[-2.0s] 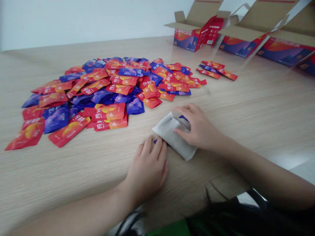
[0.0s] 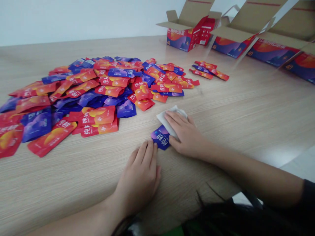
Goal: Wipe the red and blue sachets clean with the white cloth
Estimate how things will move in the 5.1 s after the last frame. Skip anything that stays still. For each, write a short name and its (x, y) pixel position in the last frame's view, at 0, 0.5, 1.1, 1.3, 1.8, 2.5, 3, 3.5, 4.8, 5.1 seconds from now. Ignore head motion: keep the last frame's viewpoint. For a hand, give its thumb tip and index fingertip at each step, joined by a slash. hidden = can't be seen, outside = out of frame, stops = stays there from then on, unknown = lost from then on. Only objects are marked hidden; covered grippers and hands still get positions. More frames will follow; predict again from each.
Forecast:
white cloth: (173, 121) (166, 132) (174, 120) (162, 135) (168, 123) (161, 133) (174, 118) (174, 119) (163, 135) (167, 129)
blue sachet: (165, 134) (166, 133) (164, 134) (172, 127) (163, 135) (172, 126) (164, 133) (165, 133) (166, 131) (162, 136)
right hand: (166, 141)/(160, 120) (163, 148)/(156, 126) (167, 139)/(161, 120) (162, 148)/(155, 128) (164, 141)/(159, 122) (163, 147)/(153, 128) (169, 136)/(164, 118) (170, 139)/(163, 116) (161, 157)/(156, 128) (166, 149)/(163, 121)

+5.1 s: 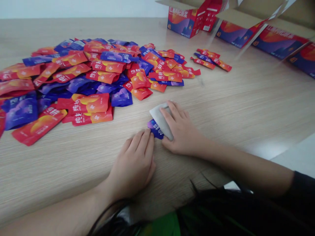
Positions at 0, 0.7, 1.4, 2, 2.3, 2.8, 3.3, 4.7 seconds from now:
white cloth: (165, 119) (157, 126) (159, 121) (159, 120) (155, 125) (156, 123) (166, 116) (166, 112)
blue sachet: (159, 127) (165, 117) (156, 127) (156, 126) (168, 116) (167, 115) (158, 124) (158, 124)
right hand: (164, 139)/(160, 111) (159, 141)/(154, 116) (158, 138)/(155, 113) (160, 135)/(156, 112) (158, 138)/(152, 115) (158, 137)/(151, 115) (163, 130)/(158, 108) (163, 130)/(159, 108)

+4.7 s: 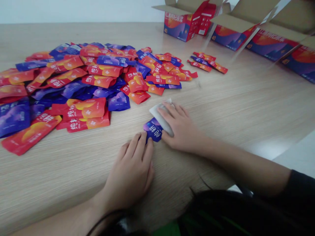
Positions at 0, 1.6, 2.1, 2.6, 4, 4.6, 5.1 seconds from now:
white cloth: (165, 115) hidden (203, 95) (183, 107) (184, 106) (173, 120) (179, 108)
blue sachet: (157, 127) (174, 118) (173, 120) (170, 120) (168, 123) (172, 118) (167, 123)
left hand: (151, 160)/(153, 140) (160, 125)/(164, 122) (165, 149)/(166, 134) (164, 154)/(160, 129) (166, 158)/(160, 136) (165, 156)/(159, 135) (163, 156)/(160, 134)

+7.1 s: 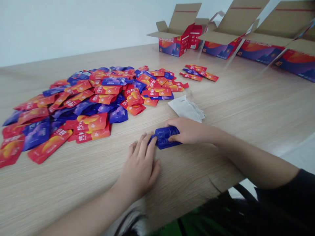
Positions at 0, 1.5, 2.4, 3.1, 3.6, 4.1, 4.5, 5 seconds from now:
white cloth: (187, 109) (187, 109) (187, 109) (186, 104) (161, 139) (167, 126) (161, 135) (165, 119)
blue sachet: (166, 137) (199, 74) stops
blue sachet: (163, 97) hidden (159, 99) (165, 135) (163, 134) (161, 139) (167, 129) (158, 130)
left hand: (156, 159)/(157, 139) (152, 160)/(158, 140) (156, 164)/(163, 146) (158, 167)/(157, 146) (160, 166)/(157, 149) (160, 167)/(158, 151) (159, 167)/(159, 152) (158, 165)/(154, 145)
right hand: (171, 138)/(167, 132) (151, 103)/(153, 92) (173, 100)/(163, 98) (181, 112)/(182, 99) (161, 146)/(149, 135) (163, 145)/(154, 128) (162, 145)/(153, 130) (159, 142)/(154, 123)

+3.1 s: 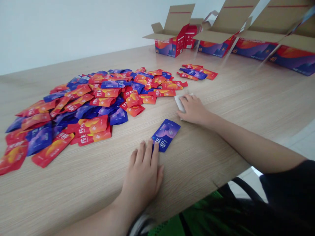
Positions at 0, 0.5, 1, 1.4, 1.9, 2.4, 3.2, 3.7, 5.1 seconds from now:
white cloth: (183, 103) (160, 136) (166, 124) (160, 133) (164, 117) (160, 112) (160, 117) (161, 115) (164, 113)
blue sachet: (165, 134) (163, 133) (161, 138) (166, 128) (158, 129) (157, 127) (156, 129) (158, 130) (159, 128)
left hand: (159, 165)/(157, 145) (161, 164)/(157, 148) (161, 165)/(159, 149) (160, 165)/(160, 151) (159, 163)/(155, 144) (158, 158)/(155, 139) stops
right hand: (180, 111)/(180, 98) (161, 144)/(149, 134) (163, 143)/(154, 128) (162, 144)/(153, 129) (160, 141)/(153, 122) (162, 126)/(155, 114) (159, 131)/(153, 119) stops

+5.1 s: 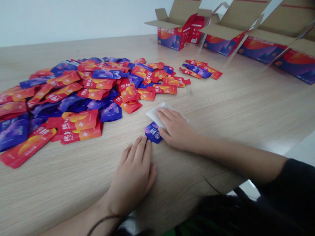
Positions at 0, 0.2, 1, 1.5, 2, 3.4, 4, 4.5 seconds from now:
white cloth: (164, 116) (154, 128) (154, 128) (168, 113) (161, 122) (167, 113) (153, 129) (164, 115)
blue sachet: (157, 130) (163, 124) (164, 124) (159, 129) (154, 132) (158, 129) (164, 126) (157, 131)
right hand: (157, 134)/(152, 118) (154, 139)/(149, 123) (155, 142)/(149, 123) (160, 131)/(158, 114) (156, 137)/(152, 119) (160, 131)/(158, 113) (154, 144)/(149, 124) (159, 135)/(157, 116)

